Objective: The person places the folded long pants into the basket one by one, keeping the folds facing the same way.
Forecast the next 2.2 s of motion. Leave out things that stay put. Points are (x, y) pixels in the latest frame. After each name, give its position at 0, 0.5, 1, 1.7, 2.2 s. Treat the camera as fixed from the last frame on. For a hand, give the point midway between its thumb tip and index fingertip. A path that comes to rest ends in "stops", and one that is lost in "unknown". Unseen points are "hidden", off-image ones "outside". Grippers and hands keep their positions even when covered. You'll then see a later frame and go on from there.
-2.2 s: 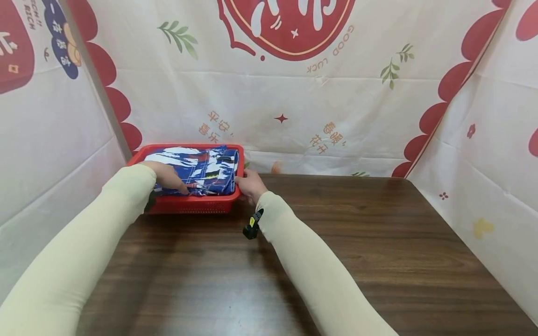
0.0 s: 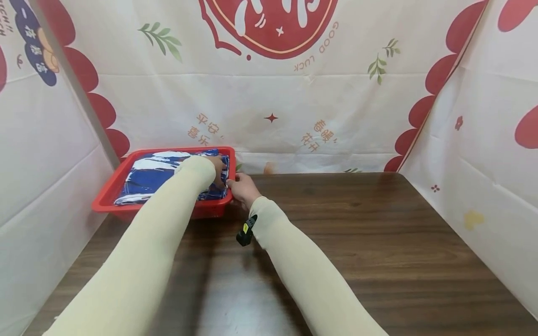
left hand: (233, 179) (232, 178) (215, 164) (186, 173) (174, 172)

